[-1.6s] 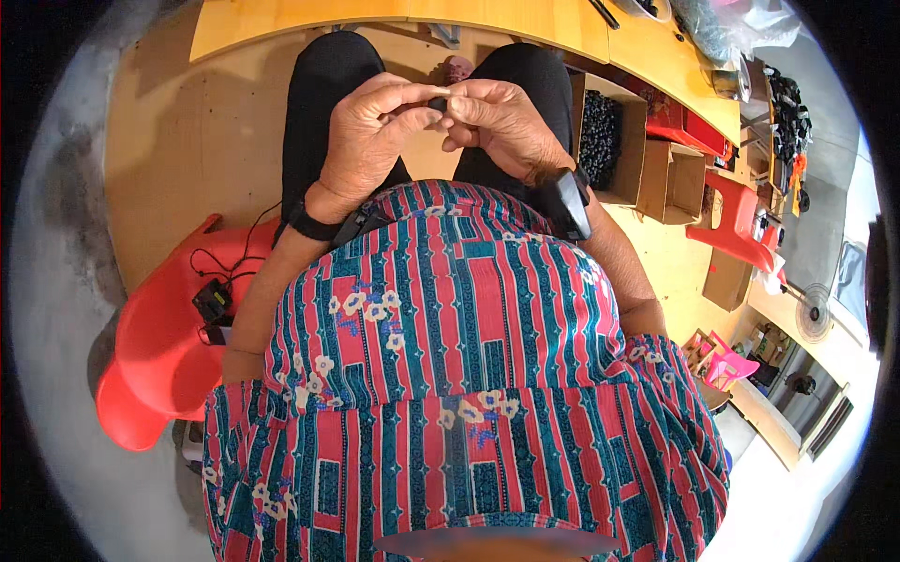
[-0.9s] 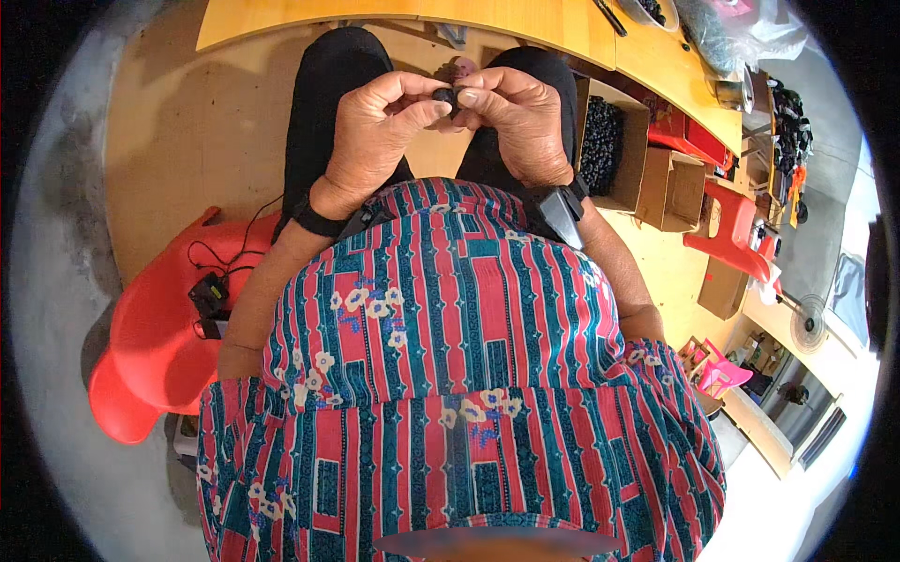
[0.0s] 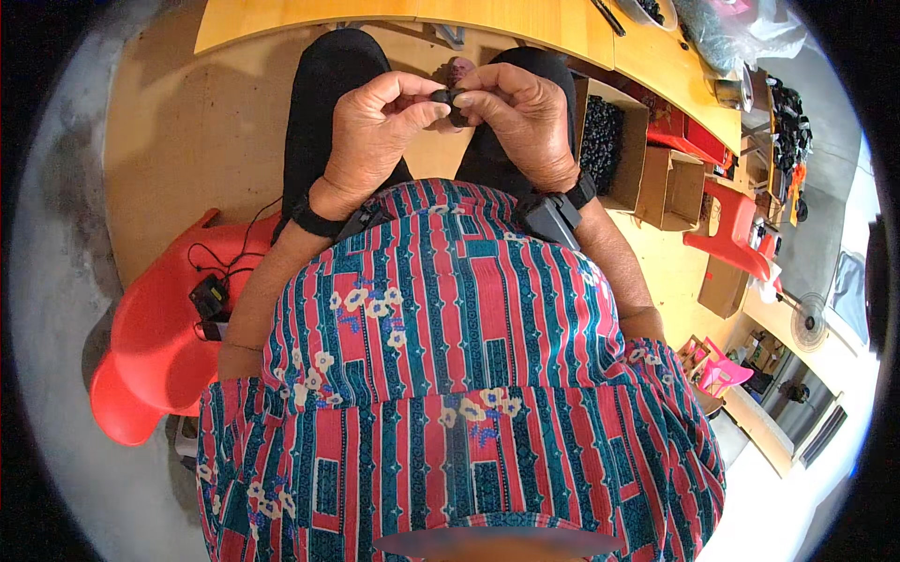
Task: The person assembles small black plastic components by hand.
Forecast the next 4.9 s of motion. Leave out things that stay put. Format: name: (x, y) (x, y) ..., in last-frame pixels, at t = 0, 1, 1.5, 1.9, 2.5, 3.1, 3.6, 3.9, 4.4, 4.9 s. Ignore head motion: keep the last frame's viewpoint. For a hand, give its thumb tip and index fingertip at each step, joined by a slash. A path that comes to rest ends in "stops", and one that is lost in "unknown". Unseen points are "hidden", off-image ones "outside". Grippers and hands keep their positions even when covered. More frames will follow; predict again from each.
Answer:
right hand: (461, 97)/(463, 93) (471, 97)/(444, 109) (461, 99)/(444, 117) (453, 105)/(436, 103) (445, 120)/(438, 97) (454, 109)/(438, 105) (460, 96)/(451, 92) (465, 94)/(452, 93) (472, 87)/(447, 92) (460, 88)/(450, 88)

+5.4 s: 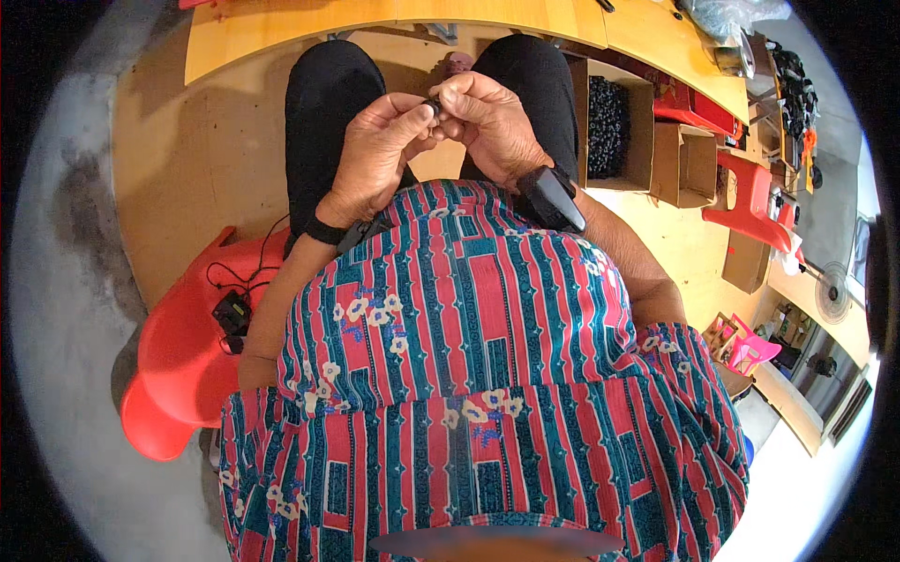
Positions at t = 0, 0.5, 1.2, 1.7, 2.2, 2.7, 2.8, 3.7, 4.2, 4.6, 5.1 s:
left hand: (423, 108)/(428, 112) (416, 107)/(421, 109) (417, 110)/(425, 106) (421, 111)/(424, 99) (430, 115)/(426, 100) (431, 122)/(427, 107) (433, 124)/(429, 108) (444, 122)/(443, 89) (440, 119)/(443, 87) (432, 117)/(435, 95) (430, 119)/(432, 105)
right hand: (448, 92)/(438, 96) (446, 99)/(437, 95) (443, 97)/(435, 101) (448, 92)/(428, 119) (453, 91)/(440, 116) (453, 101)/(439, 126) (453, 103)/(439, 126) (436, 124)/(425, 116) (436, 117)/(428, 113) (461, 96)/(442, 120) (458, 99)/(439, 120)

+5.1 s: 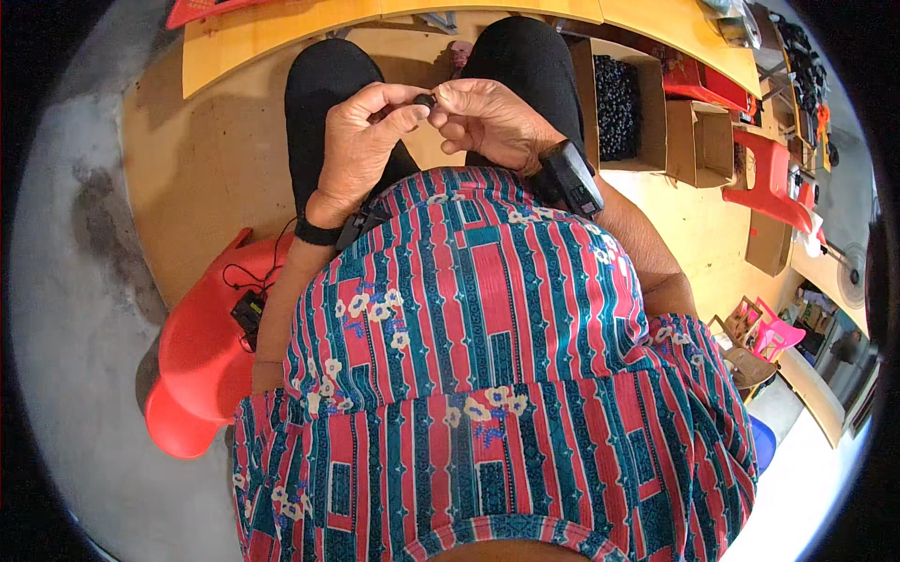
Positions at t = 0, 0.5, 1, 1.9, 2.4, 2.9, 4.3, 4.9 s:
left hand: (422, 112)/(424, 98) (426, 114)/(430, 105) (421, 119)/(426, 105) (423, 106)/(433, 82) (423, 112)/(425, 92) (422, 115)/(423, 105) (420, 121)/(426, 115) (415, 119)/(417, 106)
right hand: (446, 89)/(431, 112) (446, 98)/(436, 118) (443, 100)/(424, 124) (420, 110)/(410, 110) (449, 89)/(438, 115) (447, 97)/(437, 122) (442, 105)/(429, 131) (439, 91)/(423, 122)

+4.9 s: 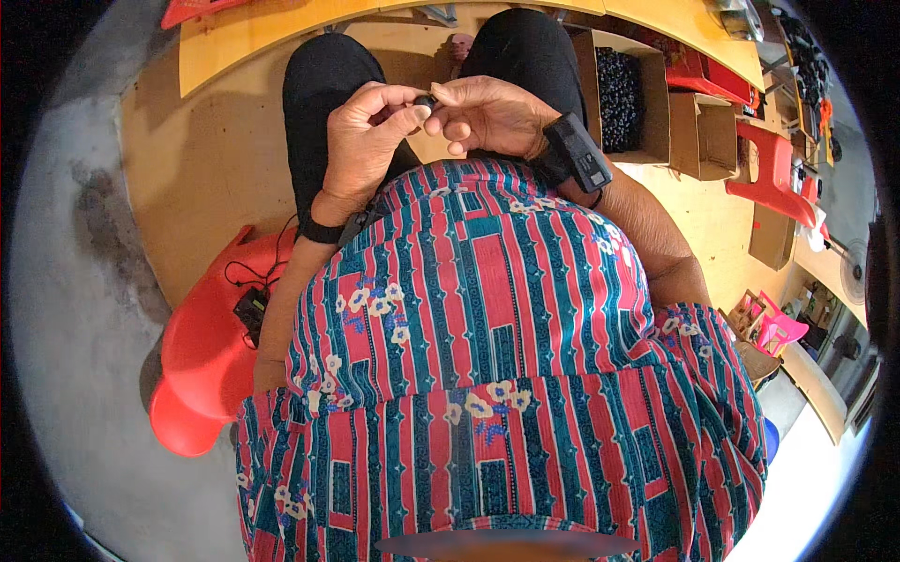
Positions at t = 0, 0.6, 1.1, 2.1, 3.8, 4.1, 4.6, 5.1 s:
small round black plastic component: (425, 103) (422, 100) (421, 92) (420, 93) (418, 96) (419, 97) (429, 80) (430, 88)
left hand: (418, 111)/(419, 98) (415, 105)/(418, 100) (409, 100)/(414, 95) (411, 99)/(416, 91) (425, 100)/(428, 67) (423, 101)/(429, 72) (424, 98)/(429, 69) (419, 98)/(418, 80)
right hand: (442, 83)/(426, 114) (430, 91)/(428, 93) (435, 92)/(423, 83) (434, 84)/(423, 80) (424, 102)/(417, 91) (426, 105)/(415, 88) (438, 79)/(428, 98) (445, 71)/(433, 104)

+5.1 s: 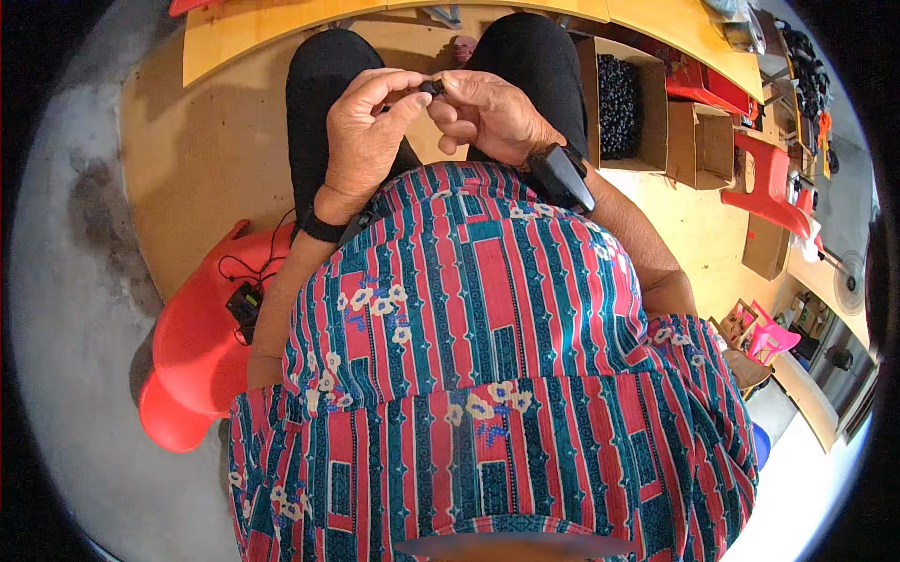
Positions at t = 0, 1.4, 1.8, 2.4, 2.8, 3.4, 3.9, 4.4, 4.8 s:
small round black plastic component: (432, 89) (426, 97) (439, 87) hidden hidden (443, 80) outside hidden hidden
left hand: (421, 98)/(420, 80) (407, 91)/(428, 77) (403, 87)/(425, 73) (427, 98)/(439, 80) (429, 107)/(439, 83) (394, 77)/(414, 60) (386, 97)/(399, 83) (396, 107)/(408, 89) (422, 128)/(437, 106)
right hand: (448, 72)/(434, 105) (440, 86)/(417, 103) (461, 74)/(425, 95) (423, 108)/(414, 114) (425, 115)/(413, 116) (459, 68)/(425, 88) outside outside outside

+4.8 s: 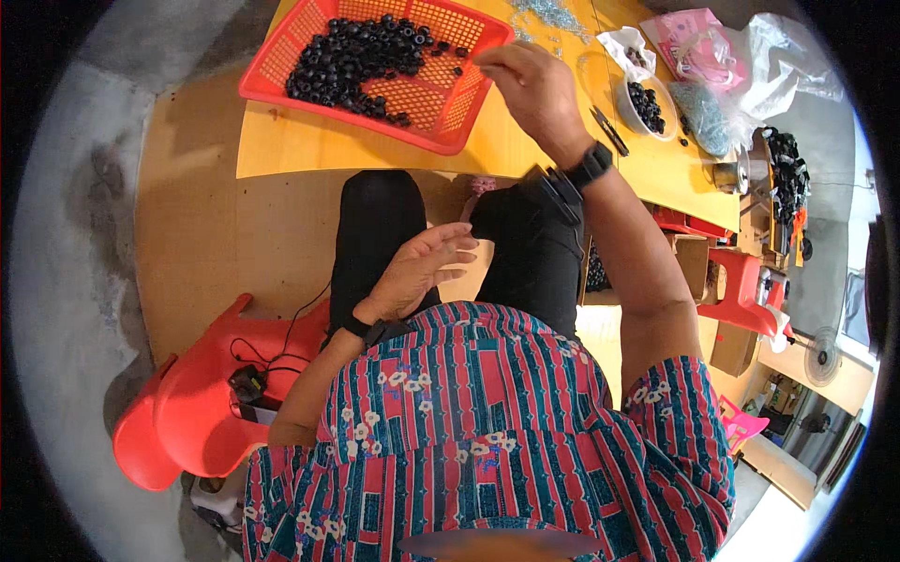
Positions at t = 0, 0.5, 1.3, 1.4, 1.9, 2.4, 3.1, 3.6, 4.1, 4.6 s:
small round black plastic component: hidden hidden (427, 71) (428, 72) (448, 141) (455, 209) (449, 215) (438, 204) (435, 203) (441, 224)
left hand: (453, 248)/(465, 230) (459, 254)/(474, 237) (462, 252)/(478, 236) (462, 253)/(478, 237) (426, 218)/(442, 198) (444, 208)/(454, 204) (442, 217)/(458, 204) (432, 214)/(441, 192) (432, 208)/(440, 184) (435, 228)/(444, 207)
right hand: (491, 67)/(485, 63) (466, 64)/(457, 62) (434, 71)/(425, 65) (435, 72)/(426, 66) (450, 152)/(444, 140) (455, 220)/(452, 205) (455, 223)/(449, 208) (471, 218)/(464, 201) (481, 208)/(471, 200) (529, 124)/(531, 121)

